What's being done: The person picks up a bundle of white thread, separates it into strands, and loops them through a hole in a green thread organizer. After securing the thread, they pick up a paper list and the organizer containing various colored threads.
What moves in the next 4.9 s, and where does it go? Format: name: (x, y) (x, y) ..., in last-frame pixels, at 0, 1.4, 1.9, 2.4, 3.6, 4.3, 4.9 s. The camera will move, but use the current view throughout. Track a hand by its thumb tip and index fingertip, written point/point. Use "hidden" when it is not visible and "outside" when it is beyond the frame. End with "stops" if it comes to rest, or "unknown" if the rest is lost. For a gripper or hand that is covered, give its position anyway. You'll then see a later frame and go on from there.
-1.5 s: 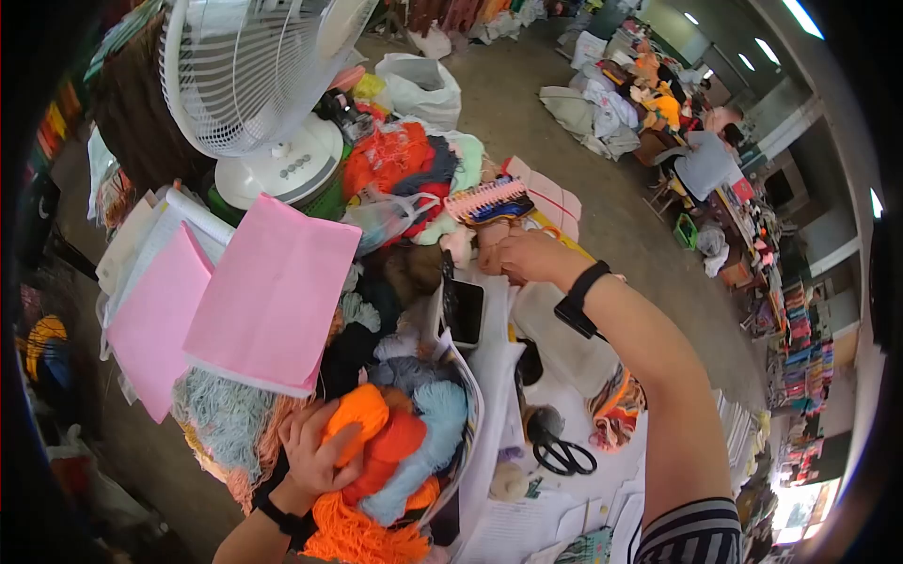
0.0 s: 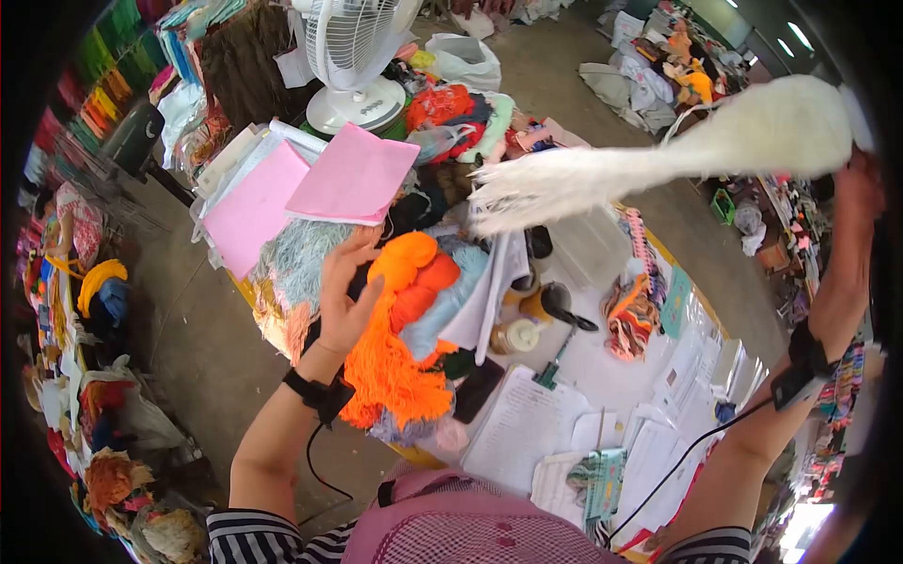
large white thread bundle: (691, 148) outside outside outside outside outside outside
left hand: (380, 280)/(377, 255) outside outside outside outside outside outside

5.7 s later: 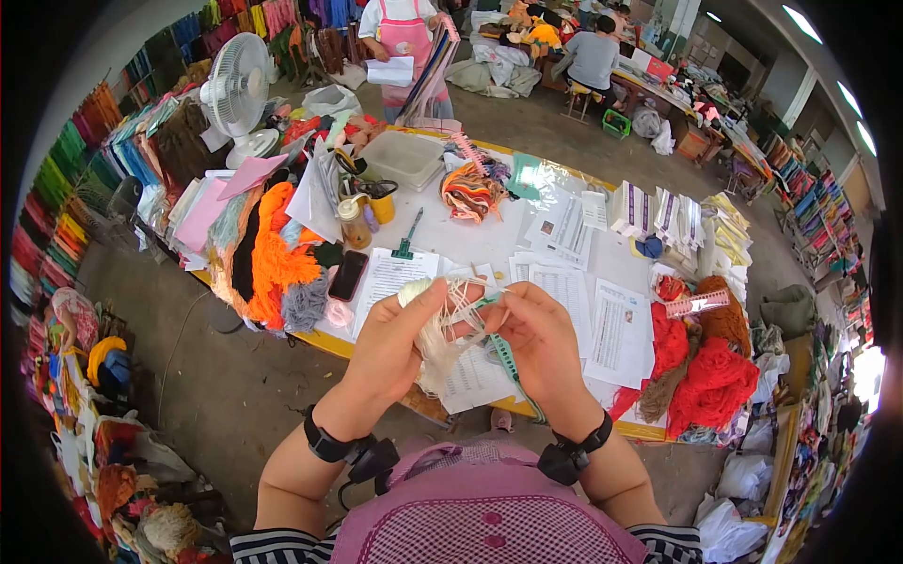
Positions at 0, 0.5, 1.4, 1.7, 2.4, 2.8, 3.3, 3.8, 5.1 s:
large white thread bundle: (435, 310) (440, 316) (459, 321) (459, 312) (440, 306) (434, 303) (426, 303) (430, 306) (437, 320)
left hand: (438, 286)/(463, 283) (440, 289)/(473, 287) (451, 306)/(478, 300) (471, 310)/(486, 304) (446, 310)/(461, 303) (463, 319)/(468, 303) (450, 310)/(463, 301) (438, 307)/(453, 306) (428, 291)/(457, 284)
right hand: (514, 296)/(499, 305) (478, 336)/(466, 322) (487, 335)/(479, 325) (481, 333)/(475, 325) (483, 331)/(478, 327) (481, 332)/(478, 327) (490, 322)/(477, 321) (475, 324)/(465, 314) (469, 322)/(456, 312)

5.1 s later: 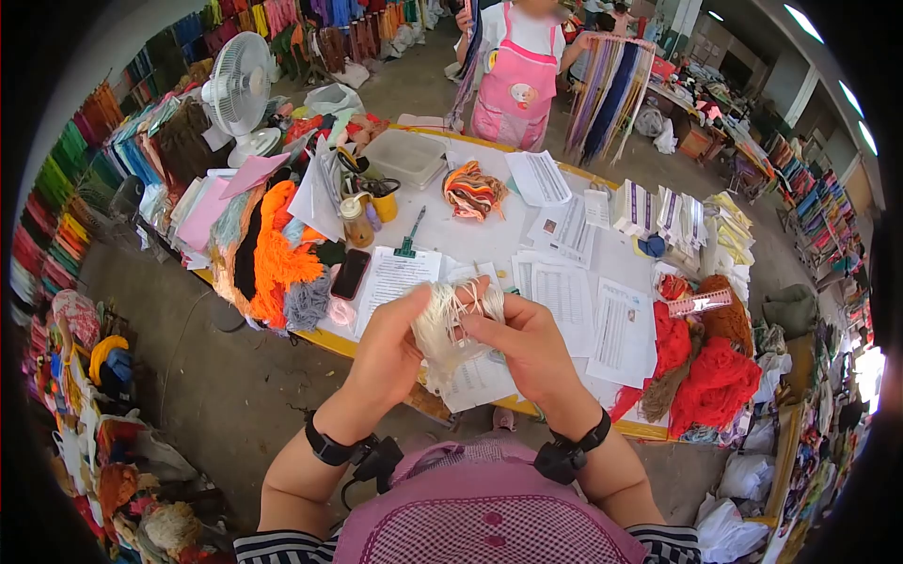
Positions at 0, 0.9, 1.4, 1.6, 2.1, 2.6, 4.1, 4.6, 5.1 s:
large white thread bundle: (440, 319) (423, 299) (431, 292) (432, 288) (428, 289) (416, 297) (424, 291) (413, 297) (416, 287)
left hand: (431, 290)/(460, 283) (438, 299)/(456, 293) (437, 288)/(467, 276) (442, 301)/(469, 280) (440, 310)/(467, 286) (439, 306)/(456, 290) (435, 307)/(458, 290) (437, 312)/(444, 299) (419, 285)/(444, 278)
right hand: (472, 321)/(458, 311) (476, 315)/(463, 299) (472, 295)/(455, 287) (459, 309)/(446, 303) (463, 310)/(452, 304) (467, 315)/(457, 301) (454, 318)/(444, 306) (463, 318)/(457, 305) (487, 289)/(467, 280)

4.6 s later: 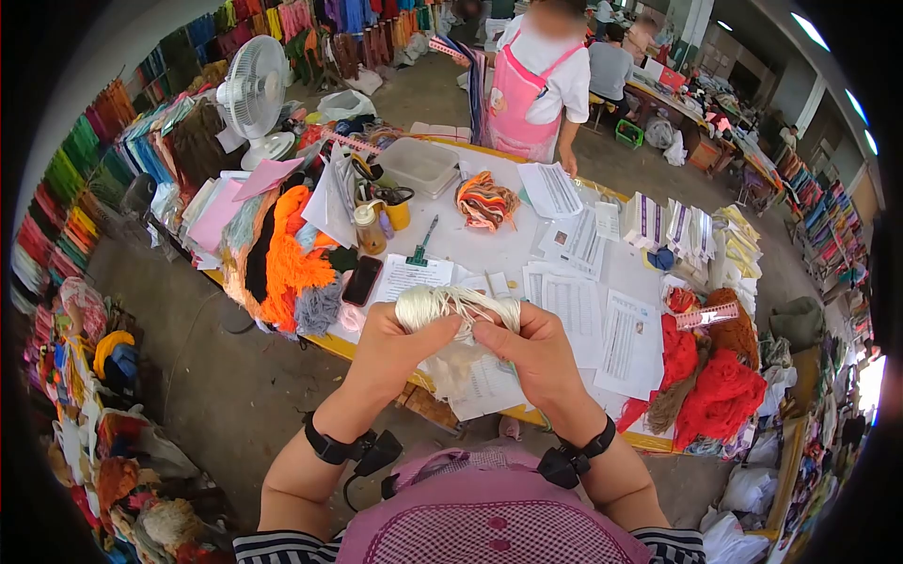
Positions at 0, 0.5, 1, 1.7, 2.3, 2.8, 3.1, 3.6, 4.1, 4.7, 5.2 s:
large white thread bundle: (432, 306) (435, 296) (425, 296) (318, 304) (271, 352) (278, 345) (331, 346) (420, 351) (487, 345) (518, 317) (440, 318)
thin bunch of white thread strands: hidden hidden hidden hidden (565, 281) (585, 281) (634, 272) (633, 268) (611, 291) (602, 299) (575, 323)
left hand: (455, 322)/(462, 309) (439, 295)/(463, 288) (438, 305)/(463, 291) (240, 268)/(248, 284) (191, 335)/(199, 349) (221, 305)/(233, 324) (223, 332)/(238, 348) (280, 343)/(295, 353) (527, 340)/(526, 335) (544, 317)/(543, 315) (456, 304)/(451, 298)
right hand: (480, 328)/(473, 315) (504, 300)/(485, 291) (464, 320)/(456, 306) (542, 309)/(533, 309) (662, 237)/(665, 253) (664, 239)/(674, 249) (689, 245)/(696, 252) (677, 244)/(681, 253) (638, 277)/(636, 290) (610, 302)/(610, 302) (586, 333)/(585, 332)

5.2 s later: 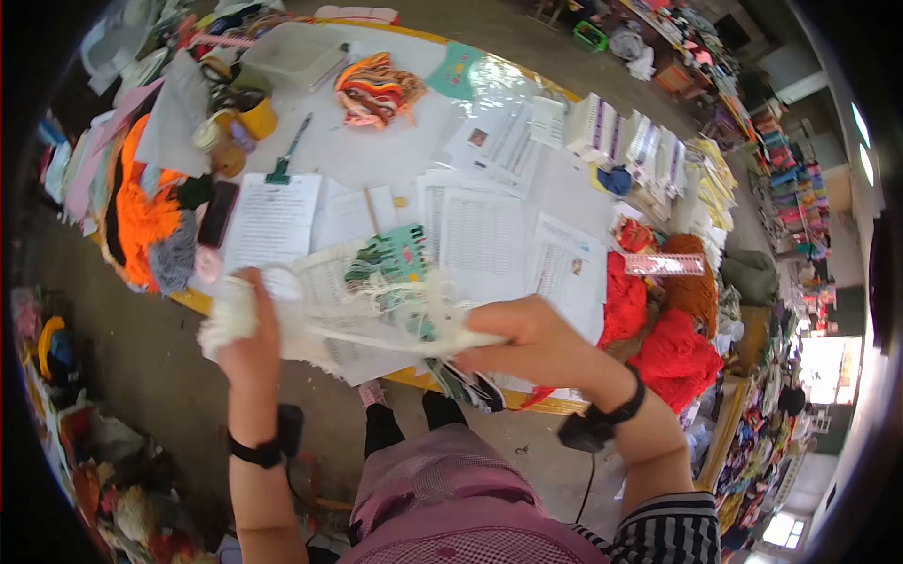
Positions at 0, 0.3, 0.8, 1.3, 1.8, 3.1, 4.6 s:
large white thread bundle: (233, 313) (146, 359) (164, 385) (246, 360) (338, 310) (354, 301) (342, 297)
thin bunch of white thread strands: (444, 333) (561, 252) (660, 248) (589, 269) (497, 258) (427, 273) (460, 268)
left hand: (257, 284)/(250, 274) (149, 332)/(147, 331) (136, 362)/(143, 366) (245, 346)/(257, 340) (390, 291)/(388, 294) (414, 287)/(421, 274) (392, 288)/(384, 288)
right hand: (461, 360)/(465, 346) (611, 247)/(607, 244) (748, 223)/(755, 225) (631, 270)/(644, 263) (447, 261)/(453, 257) (421, 278)/(421, 273) (407, 266)/(407, 260)

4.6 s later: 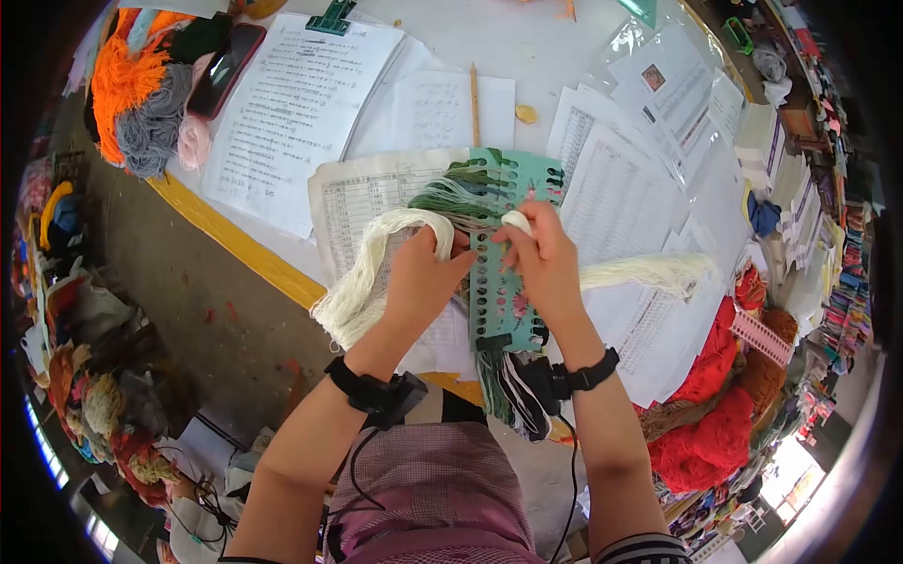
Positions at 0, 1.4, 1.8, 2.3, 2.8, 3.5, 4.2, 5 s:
large white thread bundle: (384, 243) (397, 259) (420, 230) (419, 252) (441, 241) (362, 247) (387, 259) (383, 252)
thin bunch of white thread strands: (600, 274) (587, 271) (588, 276) (593, 279) (603, 269) (457, 254) (482, 253) (462, 265)
green thread organizer with colored threads: (508, 251) (516, 247) (522, 242) (515, 243) (526, 253) (519, 262) stops
left hand: (475, 256)/(460, 248) (478, 256)/(482, 253) (445, 242)/(448, 241) (471, 270)/(492, 259) (484, 281)/(495, 265) (309, 238)/(338, 226) (453, 246)/(451, 264) (453, 257)/(438, 249)
right hand: (514, 230)/(516, 219) (496, 263)/(504, 247) (502, 262)/(515, 244) (487, 265)/(495, 248) (508, 273)/(518, 233) (503, 268)/(492, 226) (486, 274)/(485, 255) (481, 276)/(481, 265)

